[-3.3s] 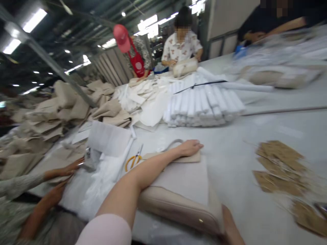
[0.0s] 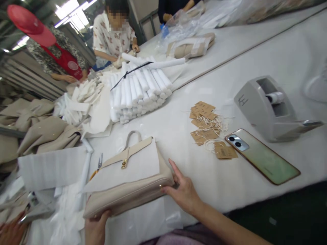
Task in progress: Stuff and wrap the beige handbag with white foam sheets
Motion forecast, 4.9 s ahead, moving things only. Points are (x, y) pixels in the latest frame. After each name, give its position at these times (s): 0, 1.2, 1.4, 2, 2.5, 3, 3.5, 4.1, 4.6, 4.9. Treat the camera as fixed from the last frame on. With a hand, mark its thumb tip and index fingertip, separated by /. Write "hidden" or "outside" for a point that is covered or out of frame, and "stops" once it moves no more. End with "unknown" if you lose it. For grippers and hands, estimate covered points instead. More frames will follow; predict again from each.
left hand: (107, 208)/(93, 195) (96, 220)/(94, 209) (94, 220)/(99, 217) (113, 211)/(109, 192) (118, 203)/(119, 188) (112, 204)/(119, 190) (104, 206)/(116, 193) (108, 208)/(115, 200) stops
right hand: (163, 187)/(170, 158) (157, 183)/(152, 164) (156, 185)/(153, 161) (155, 186)/(142, 173) (153, 184)/(141, 175) (159, 184)/(143, 177) (161, 175)/(152, 175) (169, 183)/(163, 169) (172, 179)/(164, 164) (171, 176)/(157, 167)

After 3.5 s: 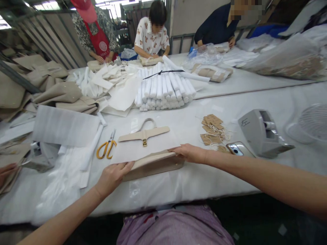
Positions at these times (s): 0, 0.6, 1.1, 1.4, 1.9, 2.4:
right hand: (177, 156)/(169, 154) (182, 164)/(180, 152) (188, 160)/(185, 147) (185, 159)/(176, 149) (186, 162)/(185, 149) (185, 159)/(181, 147)

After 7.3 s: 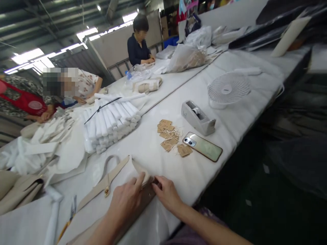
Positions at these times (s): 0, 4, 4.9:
beige handbag with white foam sheet: (112, 201) (120, 196) (121, 192)
left hand: (138, 188)/(143, 174) (137, 217)/(150, 192) (146, 202)/(146, 187)

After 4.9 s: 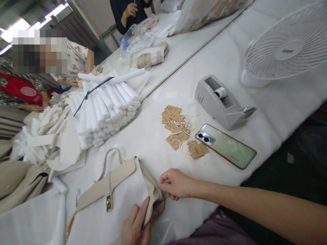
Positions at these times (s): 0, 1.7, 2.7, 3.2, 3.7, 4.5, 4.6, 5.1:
beige handbag with white foam sheet: (117, 206) (115, 200) (115, 201) (119, 199) (120, 198) (118, 196) (116, 198) (95, 218)
left hand: (148, 214)/(147, 197) (142, 208)/(149, 190) (147, 209)/(150, 197) (143, 197)/(144, 171) (141, 205)/(148, 185) (142, 203)/(150, 187) (141, 204)/(152, 187) (126, 226)/(112, 215)
right hand: (163, 186)/(161, 189) (159, 177)/(163, 188) (158, 192)/(155, 191) (155, 196)/(152, 182) (151, 202)/(148, 177) (154, 191)/(153, 190) (155, 189)/(154, 189) (143, 211)/(138, 212)

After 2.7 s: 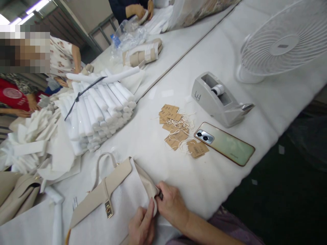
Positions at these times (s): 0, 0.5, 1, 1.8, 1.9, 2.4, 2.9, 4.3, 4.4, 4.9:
beige handbag with white foam sheet: (115, 208) (119, 207) (120, 206) (117, 203) (115, 206) (93, 231) (92, 244) (106, 215) (106, 219) (116, 206)
left hand: (149, 213)/(151, 200) (144, 202)/(144, 175) (143, 211)/(149, 190) (144, 208)/(151, 191) (143, 209)/(153, 191) (128, 237)/(112, 229) outside outside/(99, 238) outside/(85, 241) outside
right hand: (159, 195)/(156, 193) (156, 199)/(153, 184) (152, 206)/(148, 180) (156, 194)/(154, 193) (156, 192)/(155, 192) (145, 218)/(140, 220) (136, 225)/(123, 230) (132, 213)/(118, 214) (132, 212)/(121, 213) (150, 204)/(144, 215)

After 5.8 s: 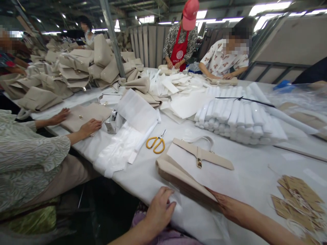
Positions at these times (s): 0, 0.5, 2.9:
beige handbag with white foam sheet: (197, 174) (198, 174) (225, 183)
left hand: (170, 199)/(172, 189) (156, 170)/(160, 169) unknown
right hand: (221, 209)/(206, 202) (228, 218)/(210, 209) (248, 222)/(245, 210)

